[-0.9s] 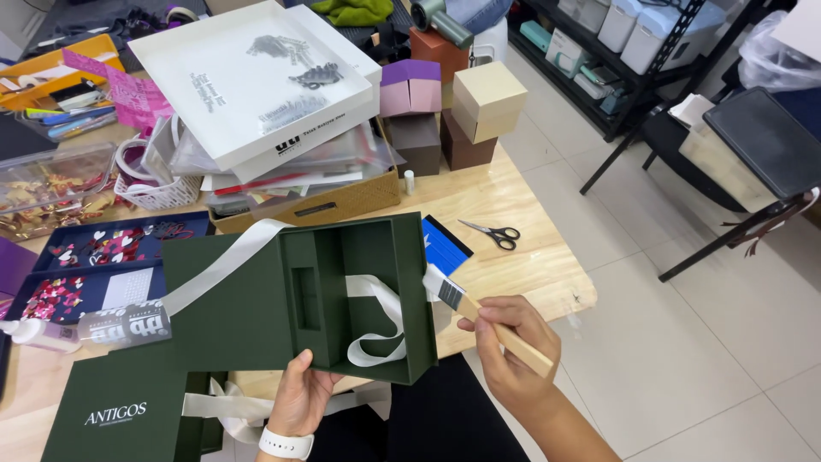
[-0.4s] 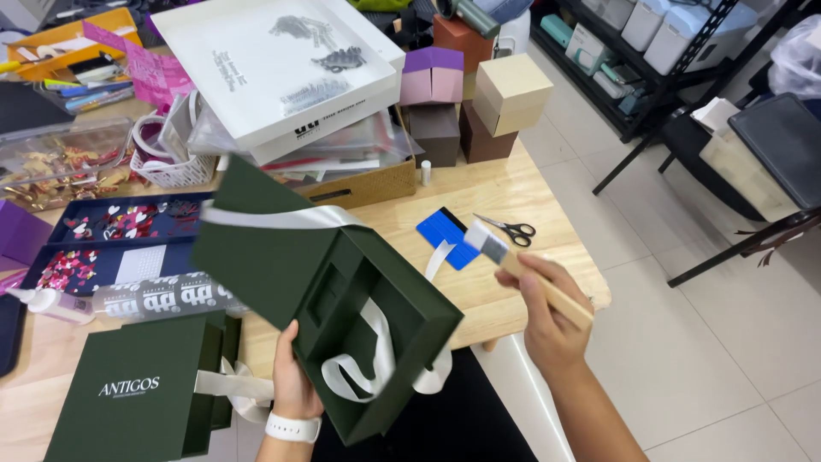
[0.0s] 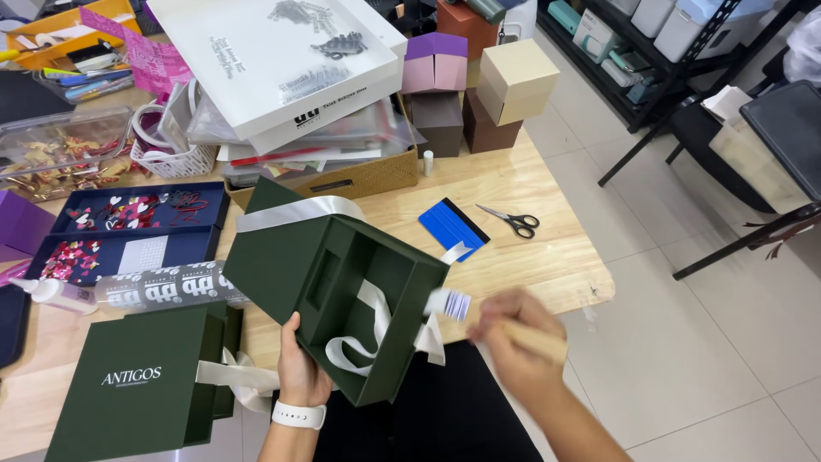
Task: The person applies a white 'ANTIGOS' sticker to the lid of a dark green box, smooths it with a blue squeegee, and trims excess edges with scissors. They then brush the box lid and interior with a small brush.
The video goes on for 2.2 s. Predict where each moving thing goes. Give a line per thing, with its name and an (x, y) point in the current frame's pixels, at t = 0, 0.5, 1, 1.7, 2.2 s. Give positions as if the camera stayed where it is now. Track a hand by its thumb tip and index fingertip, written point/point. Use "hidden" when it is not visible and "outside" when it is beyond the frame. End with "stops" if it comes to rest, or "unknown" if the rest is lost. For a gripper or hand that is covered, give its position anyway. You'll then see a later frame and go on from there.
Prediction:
open dark green box with white ribbons: (340, 289) (333, 300) (314, 307) (304, 298) (342, 310)
small wooden-handled brush: (495, 325) (539, 262) (483, 326) (415, 279) (403, 268)
left hand: (295, 313)/(322, 297) (290, 321)/(317, 307) (263, 326)/(294, 302) (253, 314)/(271, 298) (291, 311)/(313, 302)
right hand: (485, 316)/(486, 317) (533, 263)/(533, 256) (474, 319)/(469, 336) (399, 288)/(407, 307) (404, 275)/(394, 274)

